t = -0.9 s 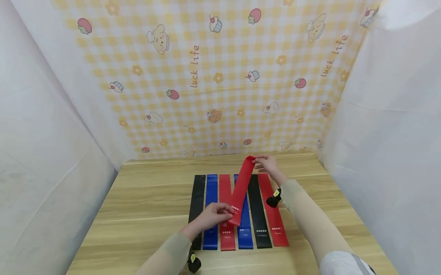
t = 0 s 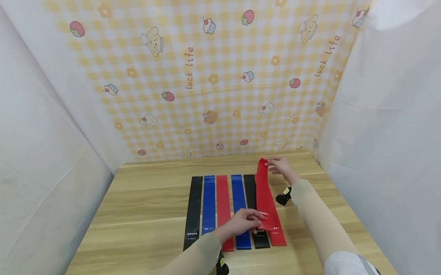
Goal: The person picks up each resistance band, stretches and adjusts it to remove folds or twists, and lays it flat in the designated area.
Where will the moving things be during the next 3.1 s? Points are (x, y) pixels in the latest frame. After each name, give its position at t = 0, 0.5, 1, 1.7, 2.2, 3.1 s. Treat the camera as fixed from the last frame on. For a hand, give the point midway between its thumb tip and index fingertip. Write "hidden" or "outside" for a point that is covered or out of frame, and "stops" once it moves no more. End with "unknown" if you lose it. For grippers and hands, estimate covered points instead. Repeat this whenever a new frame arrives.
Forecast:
red resistance band: (263, 193) (273, 196) (280, 197) (284, 201) (283, 202) (284, 205)
left hand: (262, 223) (275, 226) (287, 228) (295, 233) (295, 234) (296, 237)
right hand: (266, 160) (273, 164) (277, 165) (279, 168) (278, 170) (275, 174)

